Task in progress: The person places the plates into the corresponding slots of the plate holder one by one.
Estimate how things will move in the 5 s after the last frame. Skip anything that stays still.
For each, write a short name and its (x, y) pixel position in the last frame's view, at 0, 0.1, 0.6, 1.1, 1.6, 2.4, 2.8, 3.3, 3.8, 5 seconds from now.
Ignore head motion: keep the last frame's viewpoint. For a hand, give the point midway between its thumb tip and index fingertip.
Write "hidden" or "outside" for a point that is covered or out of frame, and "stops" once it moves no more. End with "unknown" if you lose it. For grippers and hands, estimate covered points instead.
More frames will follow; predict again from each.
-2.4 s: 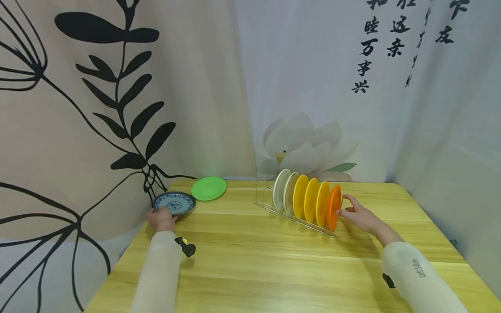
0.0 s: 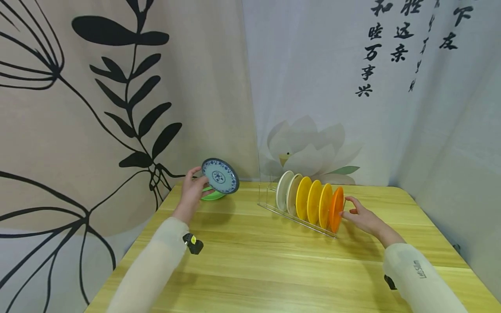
blue-and-white patterned plate: (220, 177) (224, 175) (237, 172) (250, 169) (260, 171) (271, 179) (274, 186) stops
green plate: (213, 195) (213, 195) (213, 195) (213, 195) (213, 195) (213, 195) (213, 195) (213, 195) (213, 195) (214, 182)
left hand: (200, 173) (204, 172) (217, 167) (231, 166) (243, 166) (256, 169) (252, 171) (234, 172) (211, 179) (195, 196)

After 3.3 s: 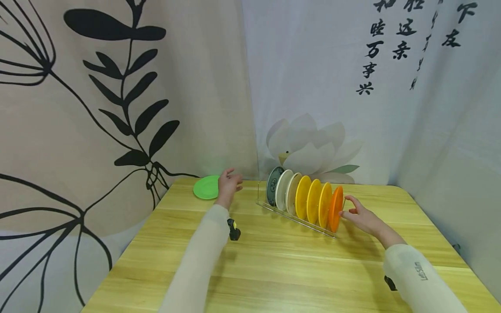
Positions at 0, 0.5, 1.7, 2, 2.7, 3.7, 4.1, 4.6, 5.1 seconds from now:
left hand: (233, 171) (210, 178) (193, 195) (194, 194) (195, 192) (194, 196) (191, 197) (189, 191) (193, 184)

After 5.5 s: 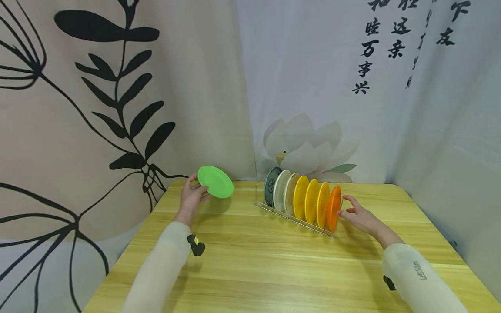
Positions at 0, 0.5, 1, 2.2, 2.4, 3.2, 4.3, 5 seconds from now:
green plate: (215, 182) (228, 177) (236, 169) (258, 174) (261, 179) (262, 181) (260, 177) (260, 172)
left hand: (198, 180) (209, 175) (218, 167) (244, 171) (245, 172) (250, 179) (266, 195) (269, 201)

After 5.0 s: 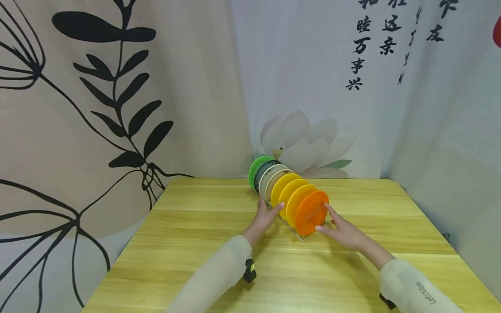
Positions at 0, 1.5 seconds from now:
blue-and-white patterned plate: (264, 173) (271, 163)
green plate: (257, 169) (270, 157)
wire rack with plates: (291, 199) (277, 200)
left hand: (266, 197) (253, 209)
right hand: (317, 214) (286, 226)

